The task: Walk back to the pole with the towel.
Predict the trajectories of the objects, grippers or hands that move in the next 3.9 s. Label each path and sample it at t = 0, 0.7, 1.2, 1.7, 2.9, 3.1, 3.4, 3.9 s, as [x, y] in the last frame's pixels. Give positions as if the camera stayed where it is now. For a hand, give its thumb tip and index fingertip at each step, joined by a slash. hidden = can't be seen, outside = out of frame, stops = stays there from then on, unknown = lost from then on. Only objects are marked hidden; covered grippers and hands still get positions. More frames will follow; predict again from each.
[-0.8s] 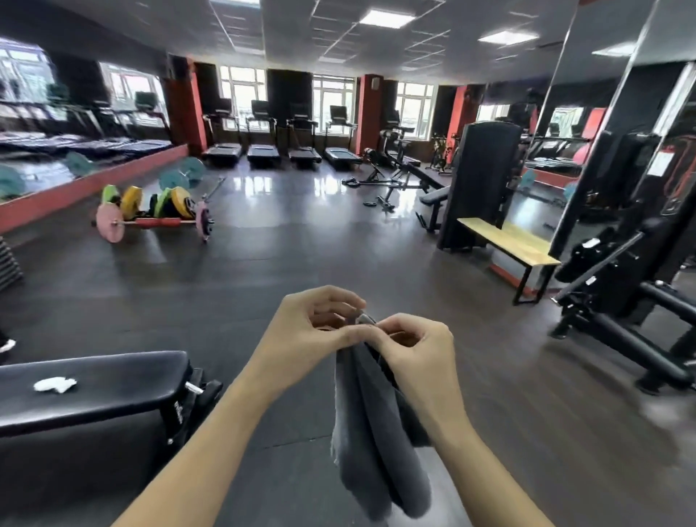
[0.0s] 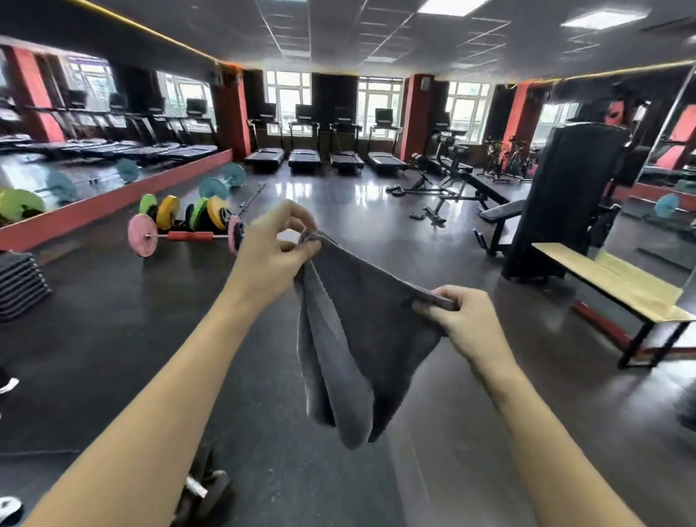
gray towel: [359, 331] [331, 213] [282, 180] [283, 166] [189, 162] [171, 158] [141, 154] [58, 155]
left hand: [315, 245]/[313, 233] [296, 174]/[299, 173] [284, 155]/[280, 148] [280, 153]/[277, 148] [174, 178]/[173, 177] [149, 163]/[148, 159] [113, 153]/[115, 153] [26, 155]/[28, 159]
right hand: [413, 309]/[420, 315] [355, 190]/[365, 179] [291, 163]/[294, 156] [284, 151]/[280, 147] [195, 150]/[197, 152] [181, 154]/[180, 154] [147, 152]/[147, 152] [72, 155]/[69, 154]

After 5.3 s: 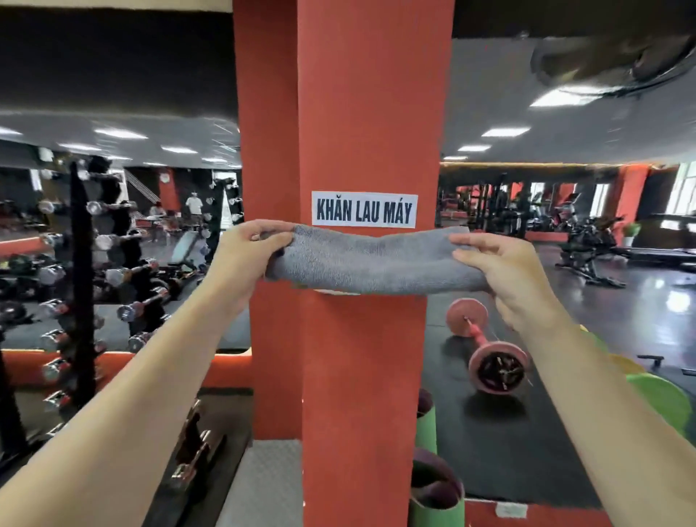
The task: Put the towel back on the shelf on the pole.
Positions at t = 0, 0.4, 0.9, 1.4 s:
left hand: [290, 237]/[295, 230] [314, 244]/[315, 243] [316, 243]/[318, 249] [365, 273]/[358, 309]
right hand: [451, 255]/[449, 239] [426, 250]/[422, 242] [429, 252]/[431, 266] [446, 283]/[439, 306]

